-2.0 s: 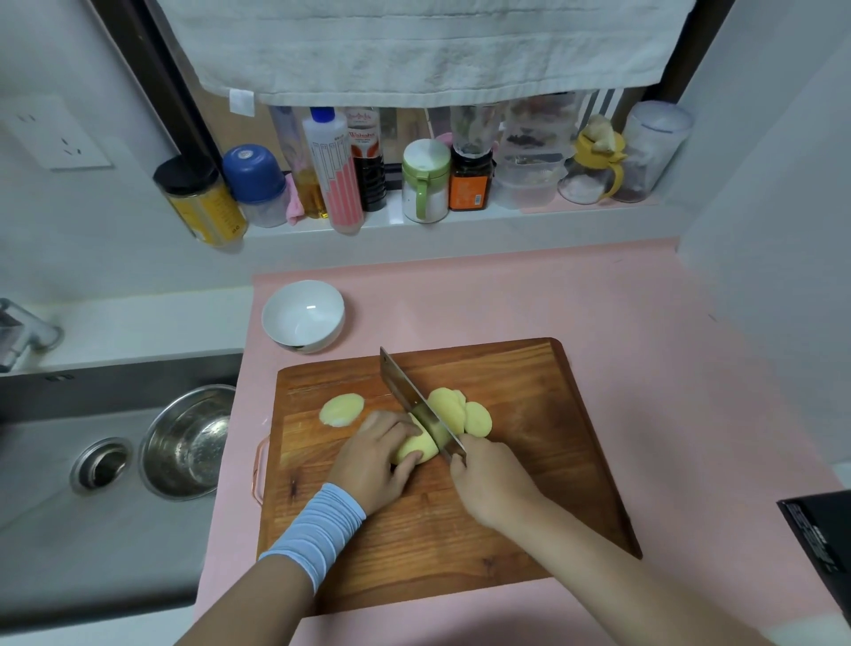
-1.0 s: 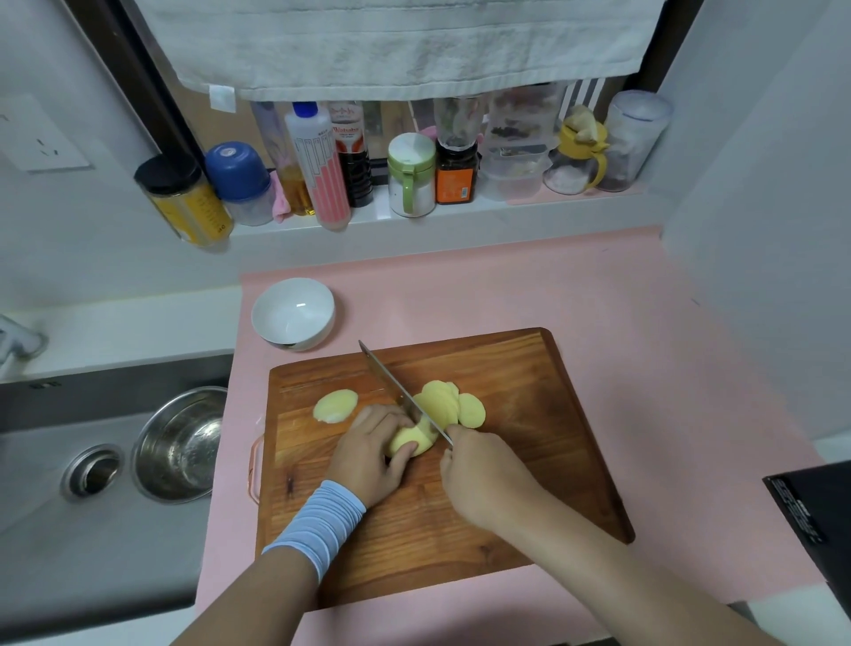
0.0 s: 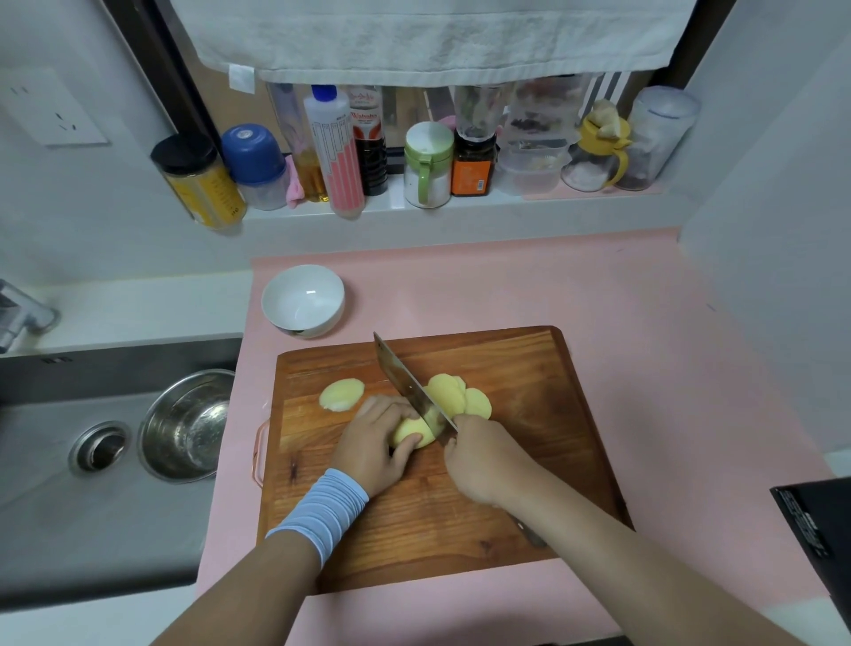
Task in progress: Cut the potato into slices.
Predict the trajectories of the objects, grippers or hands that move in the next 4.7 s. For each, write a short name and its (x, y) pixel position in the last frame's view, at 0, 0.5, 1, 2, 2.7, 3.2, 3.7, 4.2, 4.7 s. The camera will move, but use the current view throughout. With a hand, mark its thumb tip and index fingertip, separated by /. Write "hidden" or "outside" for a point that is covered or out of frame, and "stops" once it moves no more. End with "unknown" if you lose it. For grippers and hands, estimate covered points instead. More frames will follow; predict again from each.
right hand: (453, 437)/(453, 446) (453, 444)/(454, 453) (450, 441)/(446, 448) (439, 437)/(435, 438) (450, 453)/(443, 449) (450, 445)/(447, 454) (440, 440)/(443, 447) (444, 443)/(447, 454) (447, 446)/(447, 458)

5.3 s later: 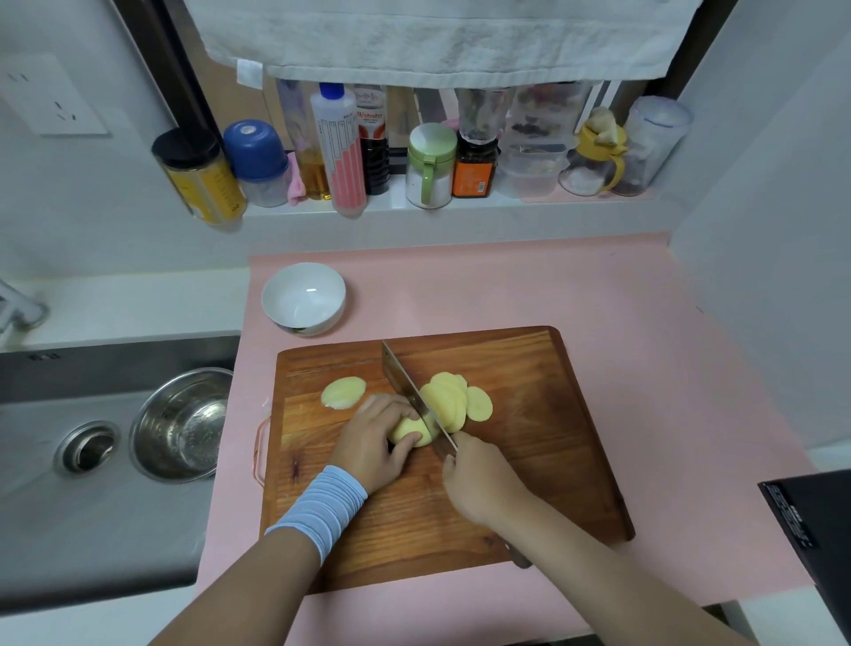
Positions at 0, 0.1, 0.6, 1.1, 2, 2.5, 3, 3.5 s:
steel kitchen cleaver: (425, 413) (427, 413) (435, 410) (412, 408) (417, 395) (422, 403) (416, 400) (424, 413)
right hand: (446, 450)/(446, 462) (448, 453)/(446, 462) (457, 440)/(454, 457) (442, 449)/(436, 445) (441, 441)/(446, 455) (449, 443)/(452, 458) (440, 437)/(442, 455) (445, 448)/(444, 464)

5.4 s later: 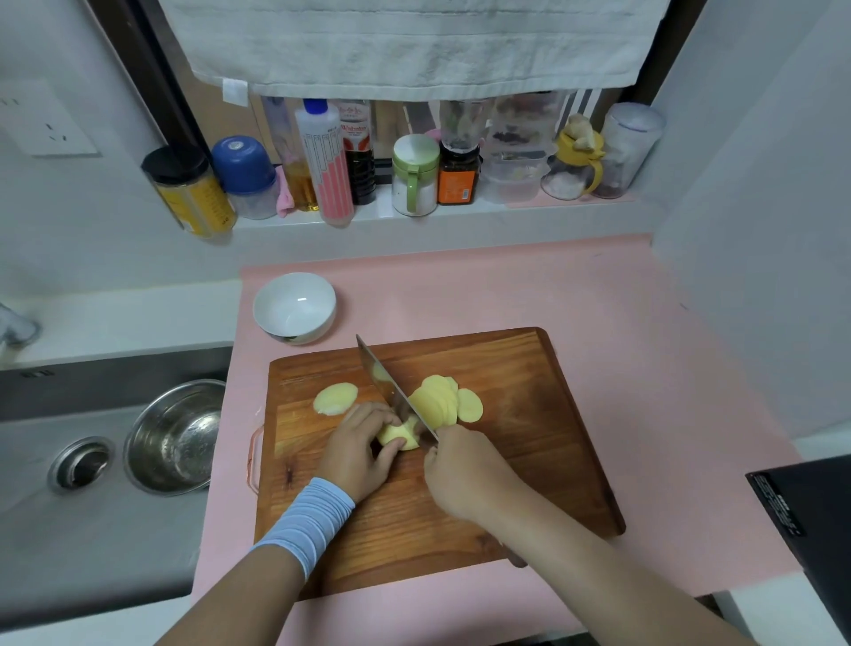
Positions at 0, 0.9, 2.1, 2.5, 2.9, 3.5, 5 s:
right hand: (433, 449)/(432, 458) (435, 448)/(438, 464) (421, 448)/(417, 456) (427, 443)/(424, 458) (420, 433)/(411, 436) (427, 444)/(423, 445) (425, 451)/(422, 464)

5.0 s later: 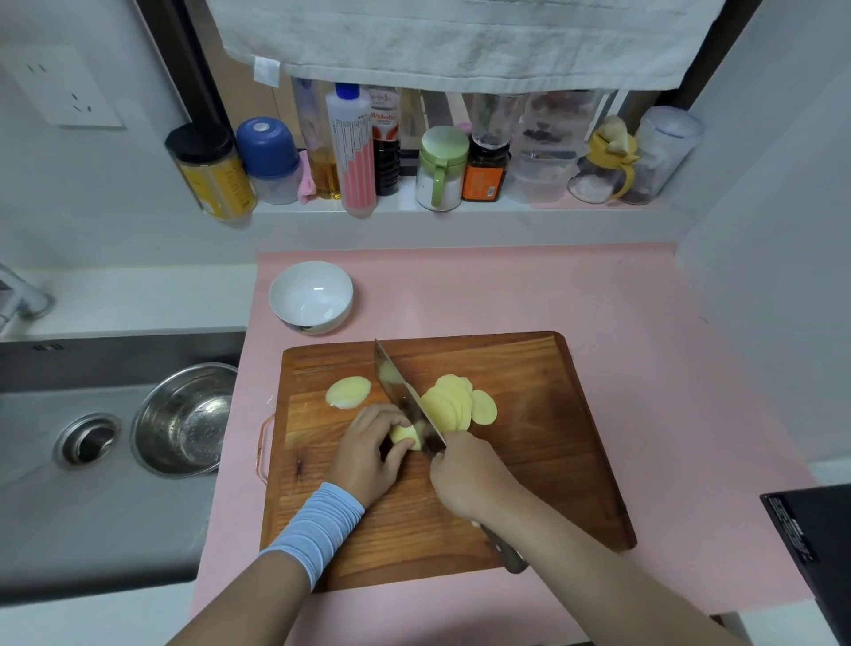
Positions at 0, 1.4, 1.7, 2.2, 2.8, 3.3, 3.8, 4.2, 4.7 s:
right hand: (441, 453)/(437, 466) (434, 444)/(427, 447) (438, 448)/(432, 452) (437, 449)/(433, 456) (436, 452)/(430, 460) (428, 446)/(420, 451) (420, 448)/(415, 455) (425, 441)/(419, 446) (425, 448)/(420, 450)

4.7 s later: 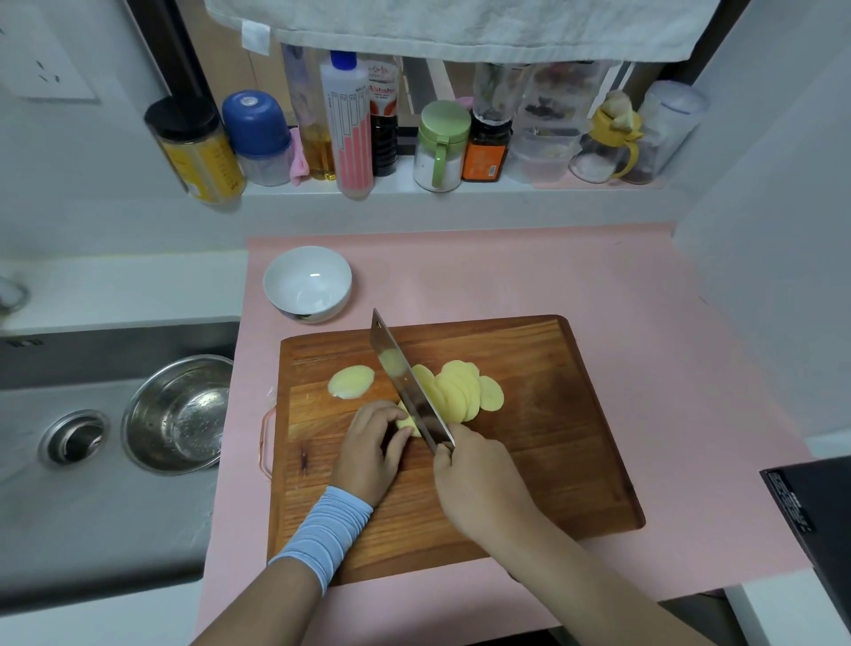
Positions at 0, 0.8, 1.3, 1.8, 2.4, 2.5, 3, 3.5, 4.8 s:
steel kitchen cleaver: (418, 400) (438, 377) (437, 389) (437, 386) (428, 400) (424, 413) (402, 440) (398, 444) (395, 445)
peeled potato: (407, 424) (418, 419) (418, 421) (420, 421) (397, 438) (398, 444) (387, 454) (390, 453) (391, 461)
left hand: (408, 426)/(405, 419) (415, 437)/(405, 420) (423, 440)/(411, 418) (434, 439)/(409, 412) (402, 453)/(409, 441) (403, 456)/(404, 436) (390, 458)/(378, 450) (390, 468)/(386, 460) (389, 465)/(384, 462)
right hand: (439, 437)/(432, 439) (460, 412)/(451, 422) (461, 425)/(451, 433) (460, 422)/(452, 433) (456, 435)/(454, 457) (453, 449)/(456, 474) (438, 470)/(437, 494) (434, 473)/(441, 497) (433, 474)/(438, 491)

